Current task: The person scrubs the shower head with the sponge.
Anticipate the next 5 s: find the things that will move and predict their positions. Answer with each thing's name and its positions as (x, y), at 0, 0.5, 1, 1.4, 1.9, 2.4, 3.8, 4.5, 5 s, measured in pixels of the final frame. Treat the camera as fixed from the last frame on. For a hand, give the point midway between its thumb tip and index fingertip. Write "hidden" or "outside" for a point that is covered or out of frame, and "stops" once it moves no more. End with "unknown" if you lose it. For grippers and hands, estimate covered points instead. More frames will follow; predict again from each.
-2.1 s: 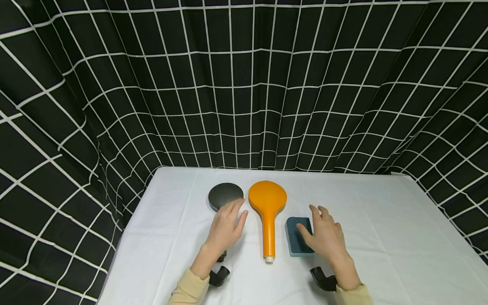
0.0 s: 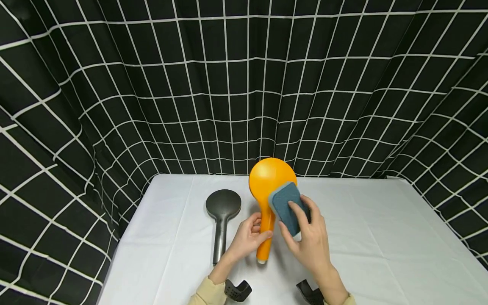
orange shower head: (265, 197) (280, 209) (290, 186) (280, 209) (274, 208) (282, 183) (277, 204) (276, 203) (274, 209)
blue sponge: (287, 205) (298, 168) (255, 196) (301, 163) (275, 181) (259, 201) (291, 178) (298, 176) (295, 181)
left hand: (276, 225) (284, 231) (283, 233) (284, 231) (284, 231) (283, 230) (284, 229) (282, 228) (279, 229)
right hand: (289, 213) (297, 173) (266, 201) (300, 170) (283, 190) (271, 208) (295, 191) (302, 188) (303, 195)

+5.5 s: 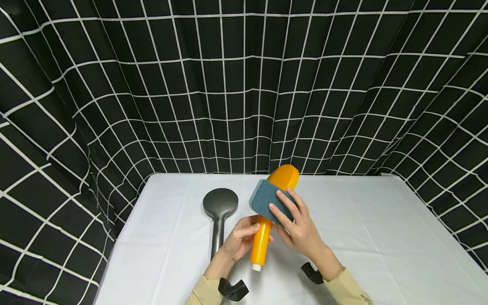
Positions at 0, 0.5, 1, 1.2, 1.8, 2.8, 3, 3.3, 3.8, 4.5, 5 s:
orange shower head: (266, 224) (271, 205) (272, 205) (275, 205) (275, 207) (275, 201) (269, 194) (269, 197) (259, 192) (266, 199) (267, 200)
blue sponge: (268, 201) (297, 167) (293, 170) (304, 162) (291, 173) (311, 158) (310, 173) (311, 167) (304, 179) (312, 169) (306, 168)
left hand: (272, 223) (271, 226) (274, 228) (275, 230) (275, 228) (275, 224) (270, 217) (267, 217) (260, 209) stops
right hand: (281, 211) (303, 178) (302, 178) (312, 166) (301, 181) (321, 163) (317, 178) (319, 171) (312, 182) (320, 174) (313, 171)

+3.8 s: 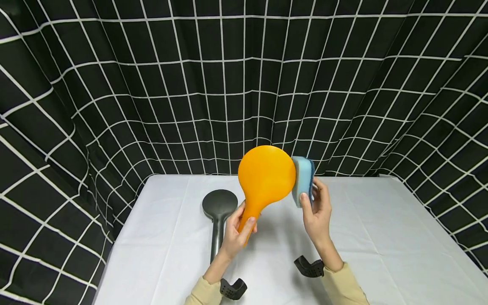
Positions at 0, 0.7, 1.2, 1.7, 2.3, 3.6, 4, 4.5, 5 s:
orange shower head: (259, 193) (266, 200) (267, 201) (270, 203) (270, 204) (269, 203) (265, 208) (283, 187) (269, 200)
blue sponge: (303, 180) (312, 170) (306, 169) (310, 167) (305, 168) (294, 175) (276, 186) (263, 198) (307, 172)
right hand: (311, 183) (320, 175) (312, 172) (318, 168) (313, 169) (294, 185) (282, 199) (272, 208) (314, 174)

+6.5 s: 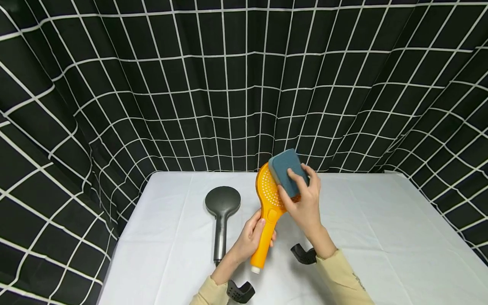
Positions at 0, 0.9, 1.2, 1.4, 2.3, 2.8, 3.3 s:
orange shower head: (272, 208) (266, 219) (272, 208) (266, 218) (269, 206) (268, 206) (266, 223)
blue sponge: (287, 172) (266, 186) (295, 166) (269, 186) (290, 175) (291, 181) (264, 189)
right hand: (287, 181) (274, 192) (292, 177) (276, 192) (294, 184) (293, 191) (272, 196)

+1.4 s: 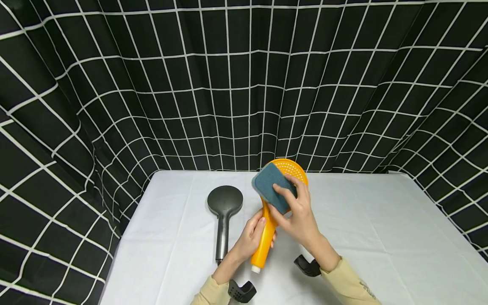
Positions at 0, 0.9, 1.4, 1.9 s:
orange shower head: (269, 219) (272, 207) (271, 207) (269, 224)
blue sponge: (272, 186) (294, 175) (294, 181) (267, 189)
right hand: (280, 193) (297, 184) (297, 191) (276, 196)

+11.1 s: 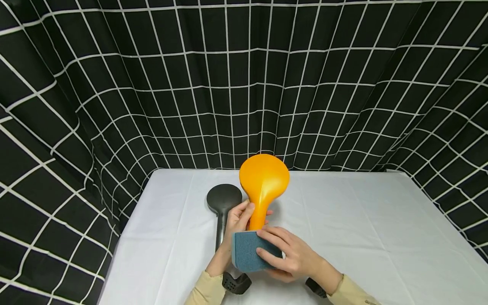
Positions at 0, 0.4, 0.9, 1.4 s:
orange shower head: (262, 194) (261, 220) (260, 190) (255, 190)
blue sponge: (253, 251) (268, 194) (276, 206) (266, 245)
right hand: (267, 255) (274, 211) (285, 217) (278, 249)

